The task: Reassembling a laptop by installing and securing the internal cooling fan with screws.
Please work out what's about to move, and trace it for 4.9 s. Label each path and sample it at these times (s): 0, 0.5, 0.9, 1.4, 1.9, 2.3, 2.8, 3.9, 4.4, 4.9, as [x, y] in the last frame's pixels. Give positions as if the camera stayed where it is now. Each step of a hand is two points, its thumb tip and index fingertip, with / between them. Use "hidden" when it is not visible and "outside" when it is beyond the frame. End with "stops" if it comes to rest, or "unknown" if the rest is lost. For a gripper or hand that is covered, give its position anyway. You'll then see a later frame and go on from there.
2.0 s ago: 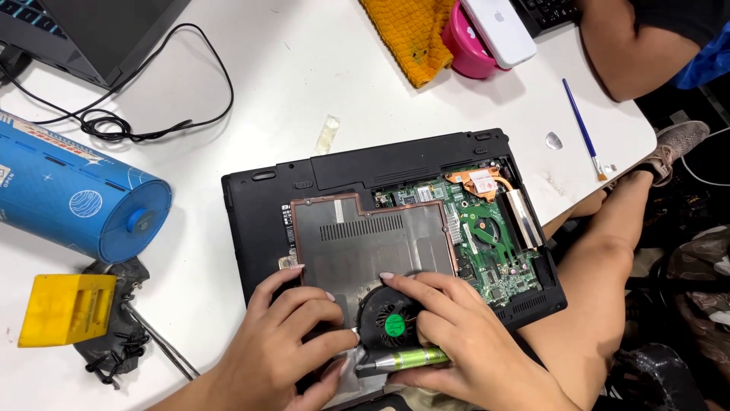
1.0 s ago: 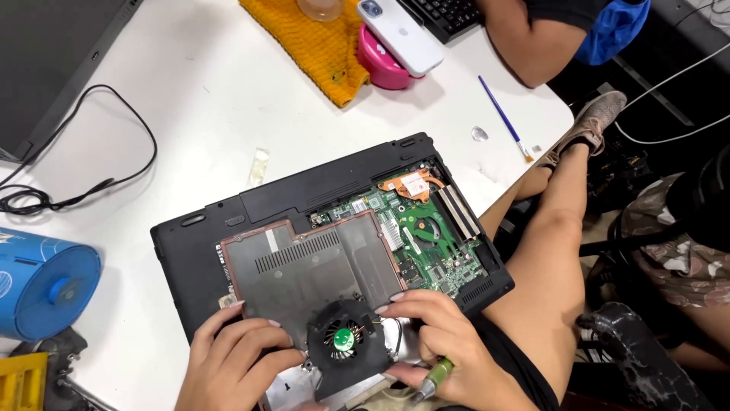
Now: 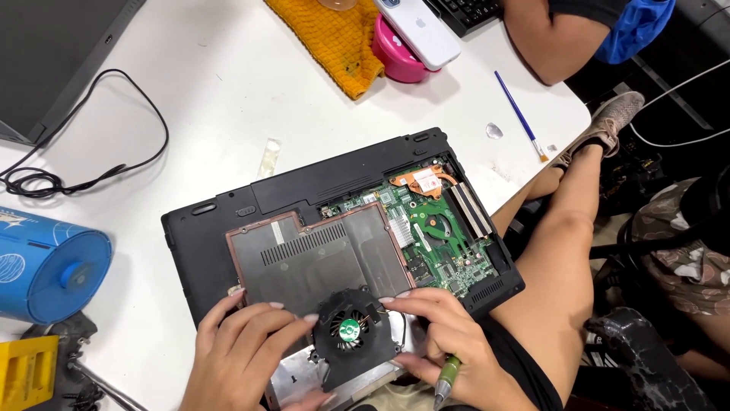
black cooling fan with green sticker: [350, 333] [348, 335] [348, 334] [348, 334] [352, 330] [355, 330] [356, 329] [365, 324] stops
green precision screwdriver: [446, 381] [446, 380] [433, 377] [448, 369] [481, 353] [491, 351] [480, 339] [401, 375] [396, 372] [393, 371]
metal-lined laptop cover panel: [325, 290] [322, 291] [322, 290] [323, 289] [326, 288] [331, 289] [331, 288] [342, 285] stops
left hand: [330, 387]/[314, 323] [331, 393]/[323, 326] [330, 388]/[321, 330] [331, 388]/[320, 332] [319, 397]/[322, 342] [312, 373]/[300, 368] [310, 362]/[301, 365] [326, 369]/[320, 371] [320, 386]/[327, 381] [329, 384]/[325, 376]
right hand: [397, 354]/[446, 360] [396, 355]/[445, 360] [393, 351]/[438, 357] [402, 351]/[452, 353] [428, 330]/[472, 348] [436, 337]/[480, 354] [443, 338]/[481, 346] [398, 386]/[390, 368] [395, 380]/[387, 361] [390, 376]/[387, 361]

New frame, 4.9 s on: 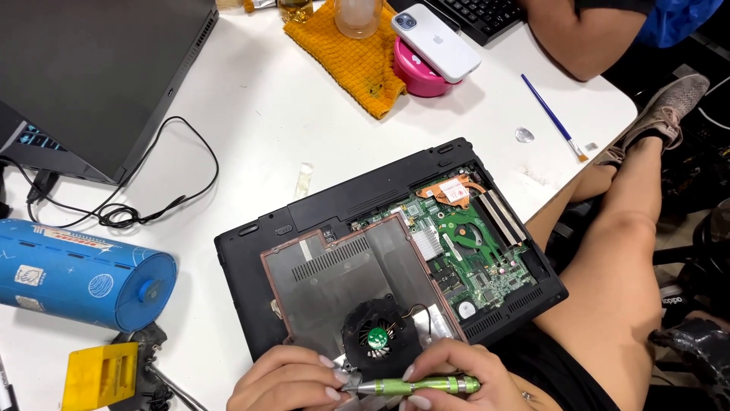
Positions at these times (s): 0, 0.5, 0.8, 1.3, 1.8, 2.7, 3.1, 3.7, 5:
green precision screwdriver: [415, 386] [489, 364] [515, 357] [494, 360] [482, 363] [447, 362] [445, 356] [451, 354] [447, 382]
tiny black screw: hidden [414, 357] [437, 362] [423, 356] [421, 357] hidden hidden hidden hidden
left hand: [344, 397]/[342, 389] [357, 401]/[372, 373] outside/[390, 381] outside/[391, 380] outside/[391, 382] outside/[389, 380] outside/[388, 381] outside/[388, 380] outside/[390, 380]
right hand: [412, 391]/[410, 376] [488, 382]/[493, 358] [518, 368]/[509, 348] [492, 364]/[486, 351] [468, 367]/[468, 354] [423, 374]/[427, 355] [434, 360]/[416, 356] [437, 364]/[415, 338] [439, 379]/[444, 368]

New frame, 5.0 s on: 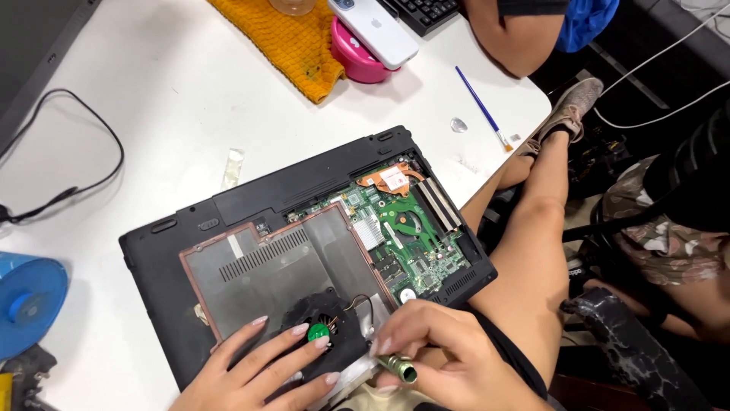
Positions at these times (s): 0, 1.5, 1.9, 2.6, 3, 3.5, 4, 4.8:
green precision screwdriver: [397, 365] [403, 361] [404, 356] [379, 370] [397, 359] [398, 363] [401, 355] [403, 348]
left hand: outside/[339, 370] outside/[327, 384] outside/[328, 383] outside/[327, 384] outside/[329, 382] stops
right hand: [389, 363]/[393, 351] [426, 382]/[408, 355] [410, 381]/[413, 349] [397, 386]/[368, 376] [377, 391]/[380, 356] [376, 396]/[392, 355] [382, 389]/[399, 351] [382, 376]/[387, 353]

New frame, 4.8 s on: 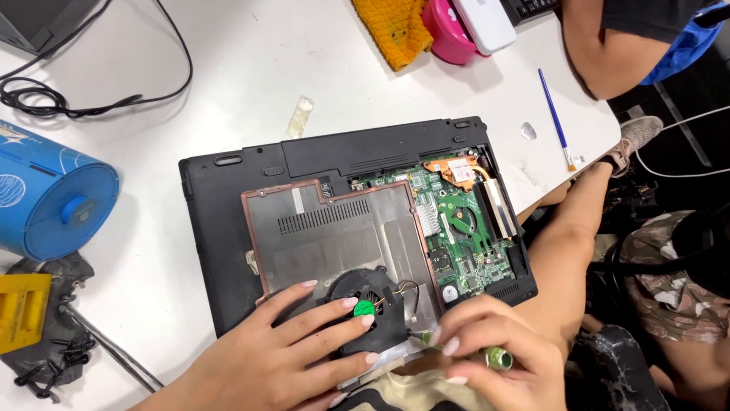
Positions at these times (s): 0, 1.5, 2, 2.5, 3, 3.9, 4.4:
green precision screwdriver: [465, 349] [453, 349] [448, 355] [448, 352] [542, 183] [410, 21] [445, 181]
left hand: [348, 395]/[366, 359] [348, 390]/[366, 357] [347, 394]/[380, 350] [346, 389]/[377, 349] [346, 384]/[374, 349] [335, 371]/[354, 356] [332, 395]/[355, 366]
right hand: [438, 373]/[446, 350] [425, 363]/[441, 338] [441, 351]/[425, 341] [426, 355]/[429, 337] [515, 193]/[511, 198] [397, 36]/[409, 41] [408, 183]/[412, 176]

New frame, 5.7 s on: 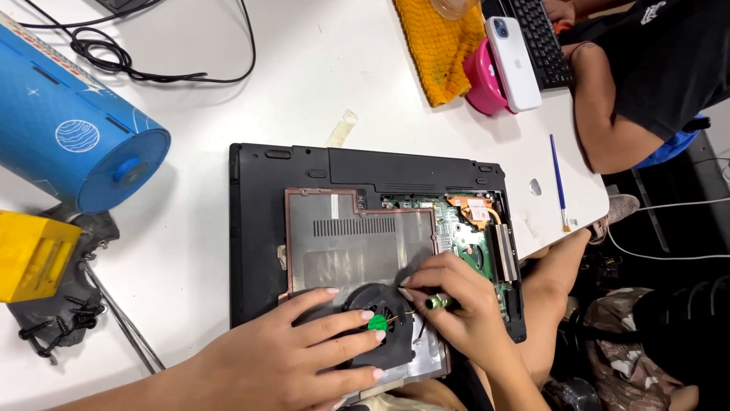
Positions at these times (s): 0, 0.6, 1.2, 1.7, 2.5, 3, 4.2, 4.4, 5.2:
green precision screwdriver: [436, 303] [464, 294] [452, 295] [451, 296] [439, 302] [437, 292] [429, 306] stops
left hand: [351, 400]/[371, 377] [353, 399]/[372, 376] [350, 405]/[376, 372] [353, 401]/[377, 373] [352, 389]/[376, 372] [350, 390]/[375, 374] [339, 397]/[380, 372] [342, 391]/[382, 369] [337, 395]/[381, 368]
right hand: [414, 290]/[407, 286] [421, 288]/[435, 295] [417, 284]/[412, 281] [423, 285]/[411, 284] [412, 286]/[400, 283] [403, 289]/[398, 284] [428, 303]/[393, 288] [425, 302]/[393, 287] [430, 305]/[394, 286]

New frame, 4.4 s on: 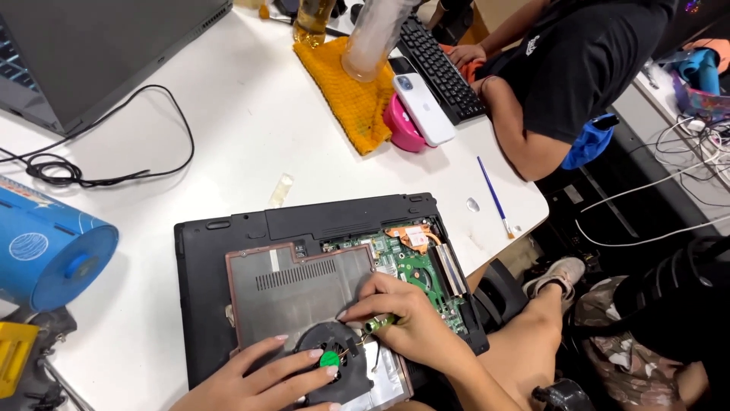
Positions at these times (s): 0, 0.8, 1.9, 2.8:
green precision screwdriver: [380, 322] [382, 323] [410, 295] [405, 311]
left hand: outside/[344, 397] outside/[342, 396] outside/[334, 404] outside/[333, 408]
right hand: [380, 327]/[344, 318] [384, 328]/[346, 317] [395, 304]/[384, 299] [384, 318]/[377, 314]

